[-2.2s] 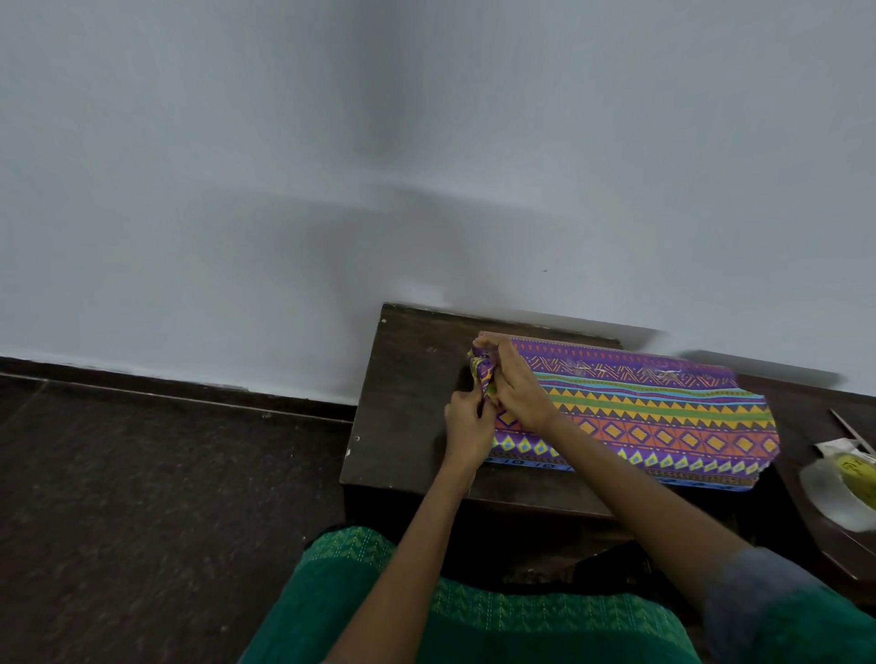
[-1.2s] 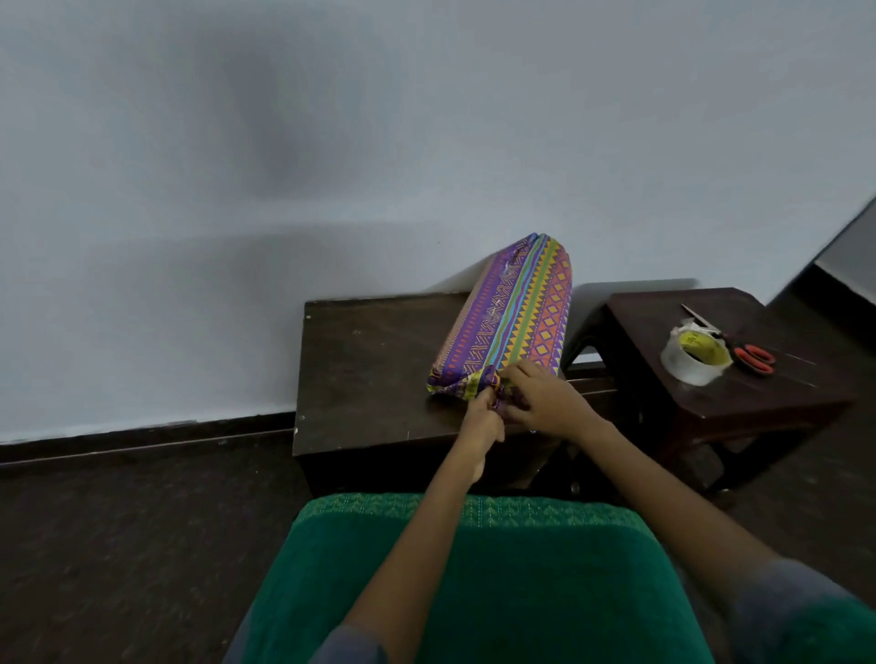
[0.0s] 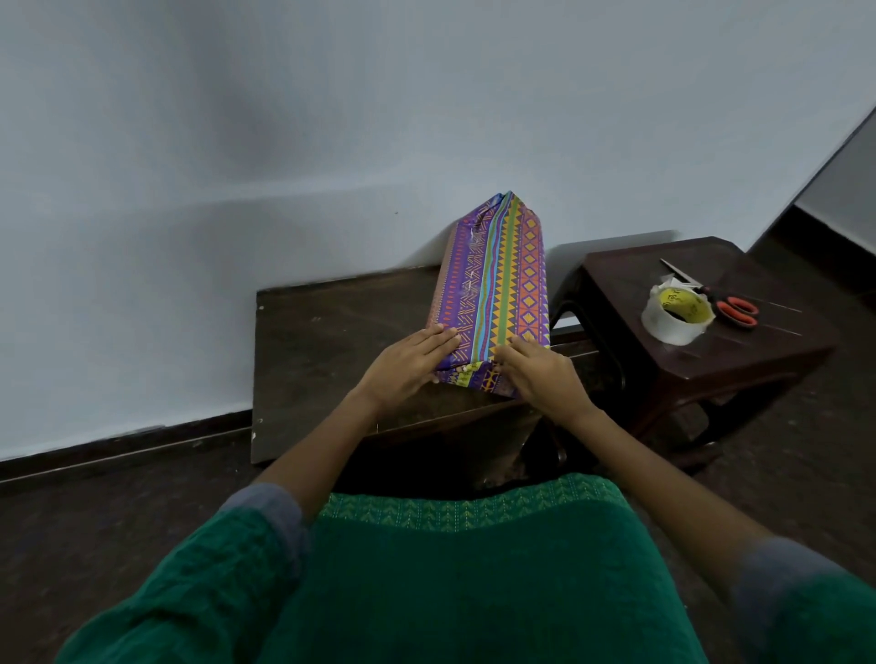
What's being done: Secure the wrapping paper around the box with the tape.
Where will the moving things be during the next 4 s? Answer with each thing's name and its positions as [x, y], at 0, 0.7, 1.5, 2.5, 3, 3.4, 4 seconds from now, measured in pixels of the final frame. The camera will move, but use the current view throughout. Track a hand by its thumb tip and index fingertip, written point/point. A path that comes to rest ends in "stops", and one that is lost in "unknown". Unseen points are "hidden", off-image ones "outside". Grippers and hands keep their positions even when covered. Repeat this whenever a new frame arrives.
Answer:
left hand: [441, 374]/[455, 333] [457, 374]/[464, 326] [443, 383]/[454, 347] [466, 372]/[464, 375] [470, 370]/[463, 371] [463, 400]/[467, 357] [464, 375]/[462, 345]
right hand: [499, 366]/[503, 357] [502, 365]/[508, 353] [506, 378]/[515, 349] [486, 381]/[499, 373] [486, 399]/[488, 372] [485, 389]/[490, 388] [484, 372]/[488, 370]

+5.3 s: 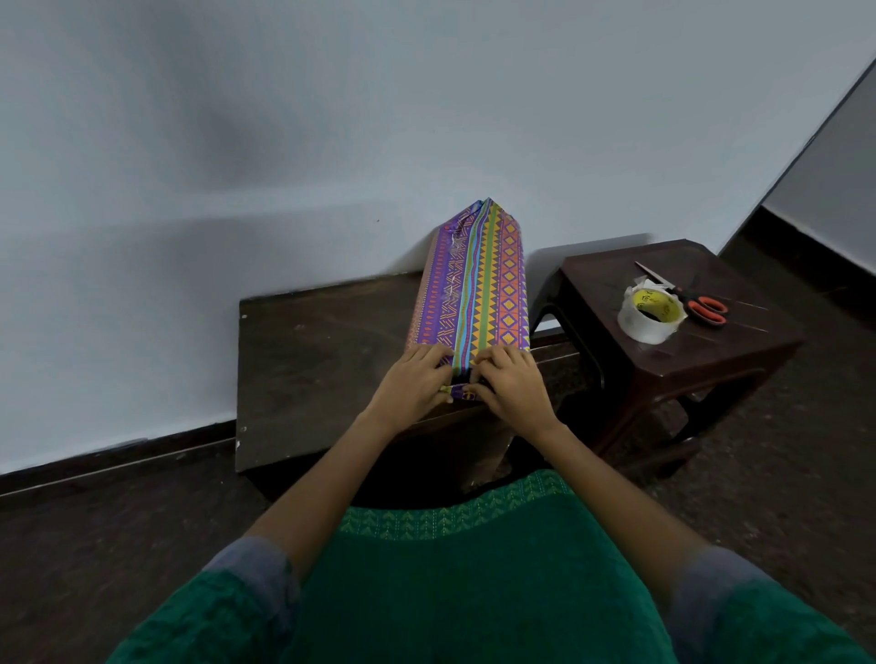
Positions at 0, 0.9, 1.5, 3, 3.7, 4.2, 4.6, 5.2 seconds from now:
box wrapped in colorful patterned paper: [471, 293] [469, 292] [467, 292] [494, 297] stops
left hand: [440, 417]/[442, 386] [446, 367]/[443, 359] [435, 379]/[430, 360] [490, 368]/[500, 328] [486, 365]/[499, 331] [466, 407]/[475, 336] [447, 384]/[464, 332] [434, 394]/[457, 329]
right hand: [469, 386]/[479, 377] [460, 375]/[474, 372] [455, 375]/[469, 369] [532, 417]/[513, 355] [523, 374]/[516, 349] [508, 383]/[506, 345] [506, 379]/[506, 342] [503, 378]/[504, 341]

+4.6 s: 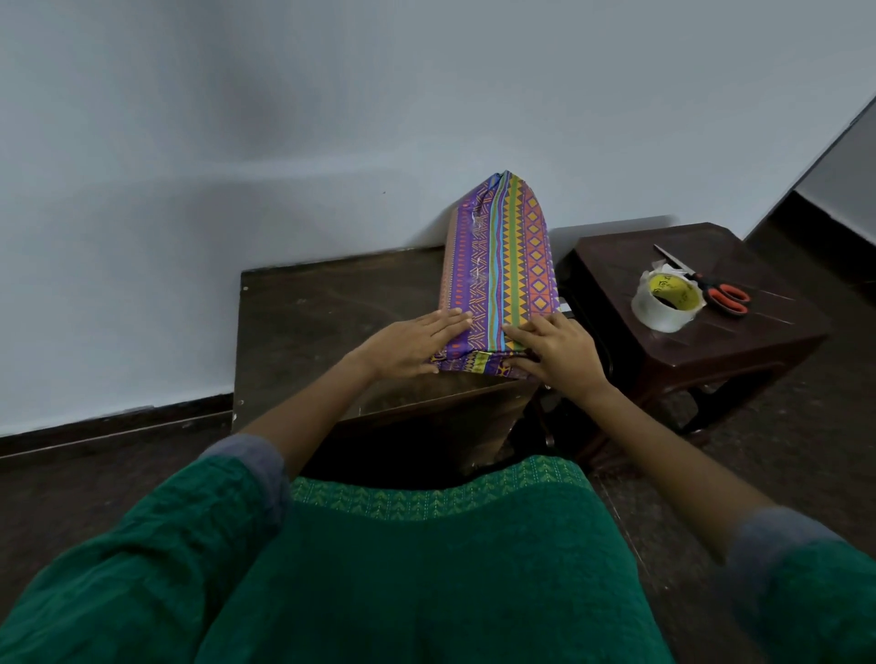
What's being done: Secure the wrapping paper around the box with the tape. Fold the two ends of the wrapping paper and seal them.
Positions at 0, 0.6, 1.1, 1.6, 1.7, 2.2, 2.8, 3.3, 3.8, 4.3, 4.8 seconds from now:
box wrapped in colorful patterned paper: [498, 271] [499, 271] [498, 272] [499, 273] [500, 273] [504, 272] [516, 274] [518, 275] [501, 285] [502, 292] [502, 293]
clear tape roll with yellow core: [668, 300] [668, 300] [668, 300] [668, 300] [668, 300] [668, 300] [677, 290] [596, 282] [516, 296] [516, 311] [514, 311]
left hand: [448, 365]/[467, 312] [434, 375]/[461, 309] [439, 368]/[421, 362] [449, 374]/[422, 322] [460, 376]/[449, 310] [479, 357]/[470, 330] [504, 363]/[513, 341] [506, 379]/[515, 352] [491, 402]/[508, 342] [500, 368]/[501, 302] [500, 368]/[507, 305]
right hand: [509, 362]/[511, 325] [507, 361]/[510, 324] [506, 363]/[510, 325] [507, 359]/[509, 326] [507, 359]/[509, 326] [514, 358]/[510, 328] [645, 307]/[636, 285] [599, 307]/[600, 302] [498, 310]/[509, 320] [536, 280]/[539, 298] [537, 280]/[535, 290]

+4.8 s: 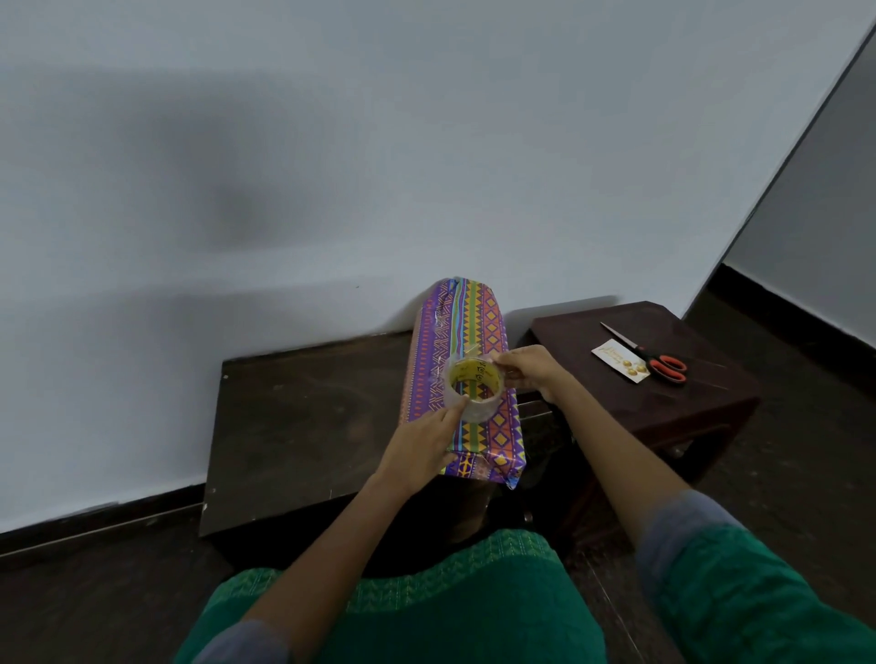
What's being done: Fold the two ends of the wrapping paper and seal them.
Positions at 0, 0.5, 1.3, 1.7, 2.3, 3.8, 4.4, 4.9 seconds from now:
small strip of clear tape: [491, 359] [528, 391] [458, 454] [457, 454] [455, 448] [459, 443] hidden hidden
left hand: [462, 442]/[464, 382] [454, 450]/[453, 411] [448, 447]/[446, 422] [449, 445]/[446, 424] [444, 446]/[446, 428] [453, 436]/[449, 411] [398, 403]/[388, 403] [449, 434]/[407, 379]
right hand: [493, 359]/[492, 367] [536, 393]/[531, 402] [462, 455]/[456, 462] [460, 454]/[453, 459] [473, 447]/[454, 452] [465, 438]/[492, 458] [500, 386]/[506, 406] [486, 384]/[503, 405]

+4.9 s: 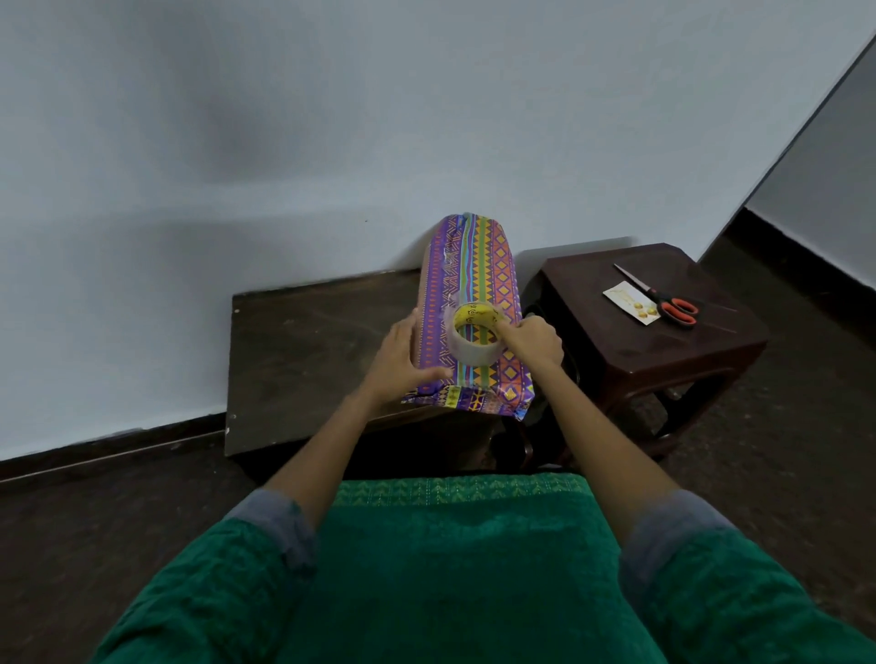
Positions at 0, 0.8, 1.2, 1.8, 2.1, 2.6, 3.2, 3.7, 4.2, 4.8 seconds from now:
box wrapped in colorful patterned paper: [469, 312] [470, 314] [466, 313] [440, 289] [402, 246] [385, 249] [375, 265] [369, 265] [352, 265] [334, 255]
clear tape roll with yellow core: [476, 333] [479, 334] [487, 325] [495, 316] [510, 304] [468, 338] [439, 338] [439, 338] [439, 338] [451, 347]
left hand: [459, 369]/[418, 316] [438, 377]/[438, 341] [437, 334]/[436, 349] [417, 351]/[416, 351] [381, 337]/[350, 302] [360, 338]/[326, 291] [352, 349]/[326, 293] [354, 282]/[286, 227] [325, 269]/[246, 200] [304, 263]/[264, 222]
right hand: [497, 321]/[513, 342] [501, 321]/[515, 344] [509, 319]/[521, 348] [517, 304]/[513, 332] [531, 292]/[534, 334] [496, 336]/[511, 348] [449, 295]/[464, 265] [409, 252]/[420, 218] [398, 249]/[401, 214] [459, 362]/[459, 365]

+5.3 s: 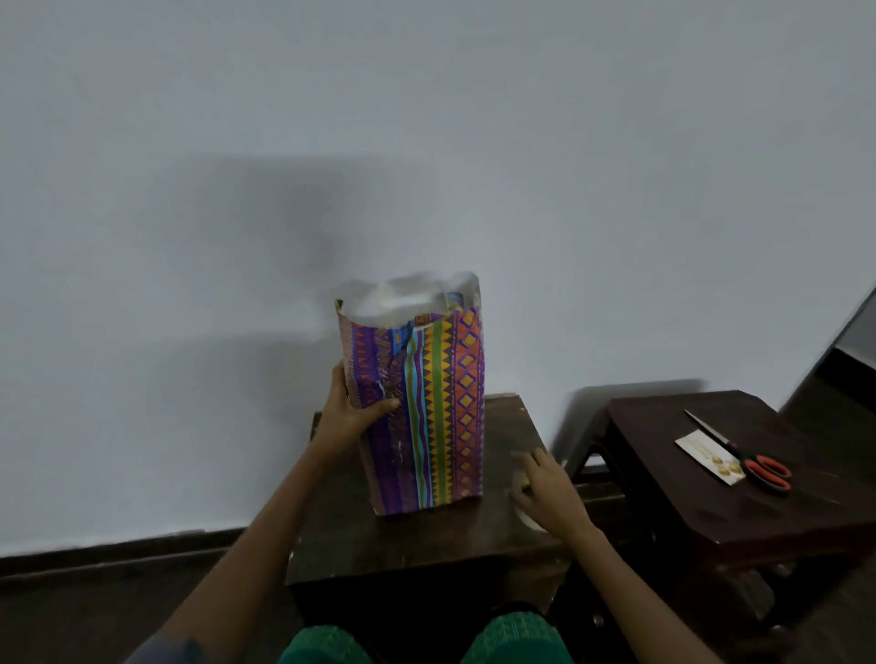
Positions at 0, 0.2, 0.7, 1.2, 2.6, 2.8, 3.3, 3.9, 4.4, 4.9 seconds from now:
left hand: [403, 406]/[364, 365] [404, 404]/[365, 362] [397, 407]/[339, 356] [398, 405]/[371, 350] [378, 364]/[383, 356] [373, 353]/[379, 379] [372, 328]/[369, 365] [425, 323]/[424, 305] [430, 337]/[425, 303] [405, 311]/[388, 312]
right hand: [505, 485]/[509, 452] [462, 398]/[485, 353] [461, 392]/[472, 350] [487, 388]/[473, 348] [482, 370]/[470, 342] [480, 369]/[469, 341] [459, 358]/[462, 335] stops

